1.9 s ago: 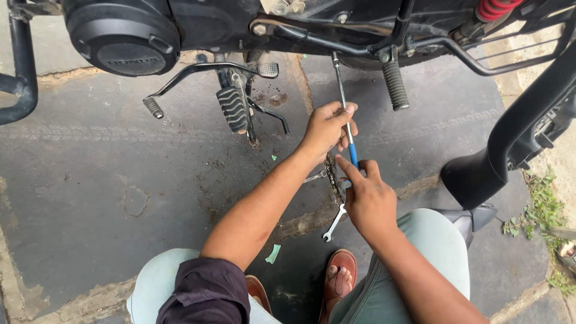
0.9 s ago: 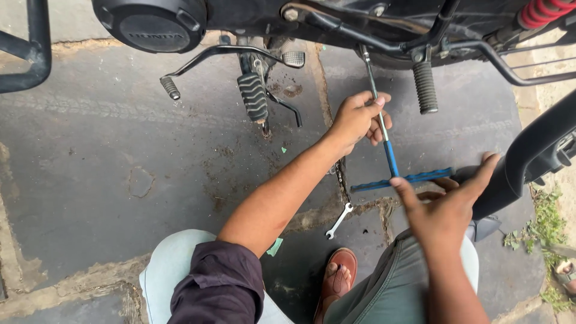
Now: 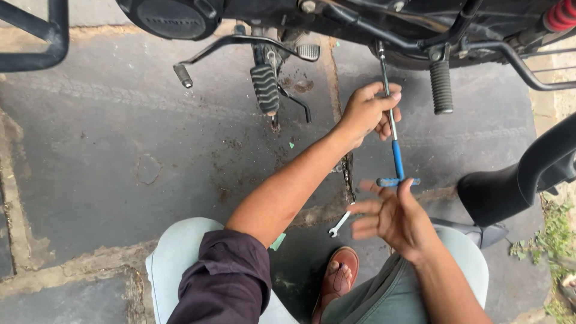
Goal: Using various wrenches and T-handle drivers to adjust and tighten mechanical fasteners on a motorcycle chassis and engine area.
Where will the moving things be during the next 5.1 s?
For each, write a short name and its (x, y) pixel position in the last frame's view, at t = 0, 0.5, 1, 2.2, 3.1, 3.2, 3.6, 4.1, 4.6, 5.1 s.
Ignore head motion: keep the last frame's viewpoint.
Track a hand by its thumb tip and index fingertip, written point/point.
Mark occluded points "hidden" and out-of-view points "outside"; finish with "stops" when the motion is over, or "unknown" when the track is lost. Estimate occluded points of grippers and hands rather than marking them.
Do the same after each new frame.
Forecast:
blue T-handle socket wrench: (394, 137) (395, 139) (395, 135) (404, 139) (407, 135) (400, 139) (400, 137) (394, 140) (405, 138) (385, 142)
left hand: (398, 96)/(400, 93) (400, 92)/(397, 86) (398, 88)/(398, 83) (401, 89)/(401, 81) (402, 83)/(403, 77) (401, 81)/(403, 78) (398, 77)/(402, 75) (397, 79)/(397, 72) (393, 77)/(396, 70) (372, 39)/(376, 40)
right hand: (398, 181)/(366, 186) (385, 183)/(402, 168) (420, 179)/(368, 189) (392, 181)/(413, 168) (398, 179)/(409, 169) (398, 183)/(411, 171) (427, 178)/(380, 192) (397, 189)/(404, 175) (398, 180)/(392, 172) (380, 193)/(391, 168)

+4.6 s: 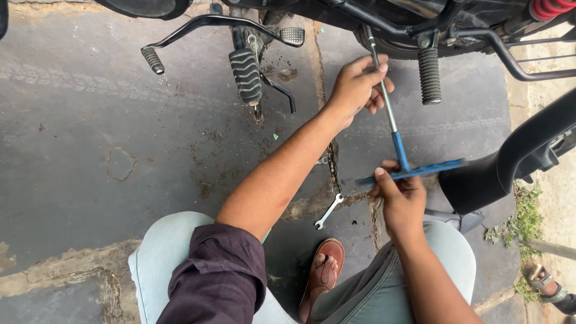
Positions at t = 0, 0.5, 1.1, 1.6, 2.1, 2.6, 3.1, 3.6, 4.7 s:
blue T-handle socket wrench: (394, 129) (374, 133) (378, 131) (383, 129) (381, 129) (386, 129) (389, 129) (376, 124) (378, 144)
left hand: (383, 66)/(386, 60) (363, 27)/(365, 28) (372, 38)/(376, 41) (369, 36)/(374, 41) (381, 37)/(383, 44) (376, 41)/(380, 46) (375, 42)/(379, 49) (376, 58)/(378, 55) (390, 102)/(388, 106)
right hand: (387, 170)/(381, 163) (369, 184)/(380, 159) (384, 184)/(409, 177) (378, 170)/(375, 159) (381, 180)/(397, 169) (404, 170)/(386, 178) (374, 182)/(424, 181) (408, 173)/(379, 169) (391, 171)/(369, 181)

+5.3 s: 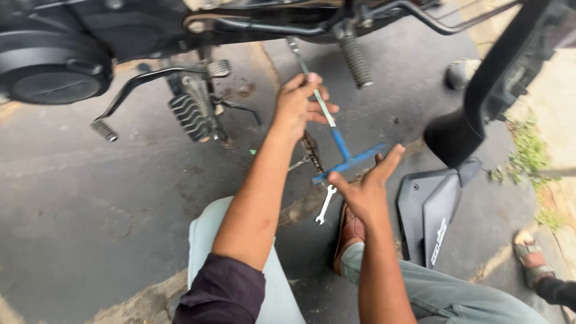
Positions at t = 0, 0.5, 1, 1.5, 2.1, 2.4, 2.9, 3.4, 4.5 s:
left hand: (315, 75)/(321, 83) (312, 83)/(320, 82) (306, 73)/(313, 82) (303, 66)/(310, 75) (305, 71)/(310, 66) (309, 71)/(312, 68) (306, 66)/(312, 62) (319, 68)/(323, 69) (315, 72)/(312, 61)
right hand: (332, 177)/(393, 149) (363, 153)/(334, 148) (306, 171)/(339, 135) (356, 147)/(359, 142) (347, 138)/(328, 141) (305, 187)/(345, 130) (352, 143)/(348, 139) (316, 194)/(331, 153) (356, 155)/(343, 155)

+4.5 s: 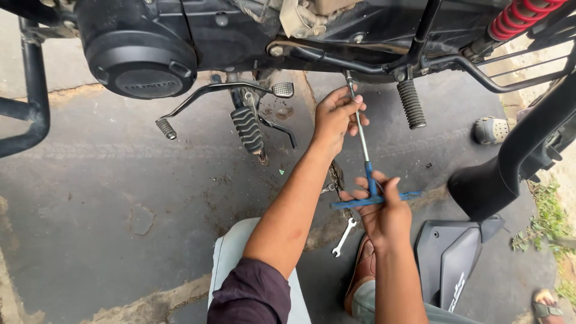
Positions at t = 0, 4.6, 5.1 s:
blue T-handle socket wrench: (366, 157) (303, 72) (318, 87)
left hand: (359, 100)/(357, 89) (298, 234)/(297, 233) unknown
right hand: (389, 183)/(374, 181) (315, 101)/(331, 117) (318, 121)/(322, 123)

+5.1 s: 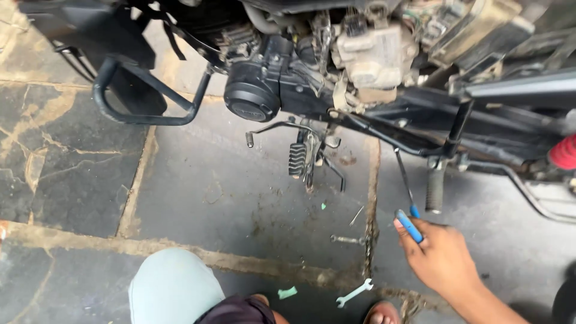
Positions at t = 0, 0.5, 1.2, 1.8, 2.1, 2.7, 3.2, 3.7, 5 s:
blue T-handle socket wrench: (410, 198) (415, 229) (406, 247) (401, 250) (398, 242) (421, 241) (420, 241) (417, 237) (410, 248)
right hand: (397, 227)/(402, 230) (402, 256)/(407, 258) (383, 271)/(393, 275) (369, 280)/(390, 279) (366, 274)/(388, 277) (405, 287)/(406, 275) (404, 283)/(404, 273) (392, 273)/(392, 268) (371, 273)/(390, 278)

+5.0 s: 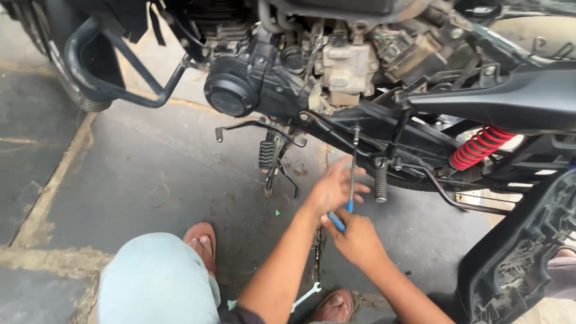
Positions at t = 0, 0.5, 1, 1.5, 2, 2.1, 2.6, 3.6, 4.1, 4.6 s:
blue T-handle socket wrench: (351, 195) (340, 185) (340, 187) (340, 186) (346, 190) (347, 192) (349, 189) (347, 194) (347, 194) (350, 198)
left hand: (334, 166)/(353, 155) (348, 200)/(346, 203) (344, 206)/(347, 208) (327, 205)/(337, 208) (334, 203)/(344, 208) (335, 206)/(346, 212) (364, 204)/(356, 206) (318, 223)/(329, 183) (349, 199)/(358, 197) (355, 200)/(367, 195)
right hand: (322, 219)/(336, 223) (326, 223)/(328, 213) (328, 222)/(328, 214) (326, 222)/(325, 215) (342, 226)/(339, 223) (343, 227)/(343, 226) (338, 225)/(337, 217) (355, 238)/(361, 230) (340, 236)/(346, 222) (341, 235)/(358, 217)

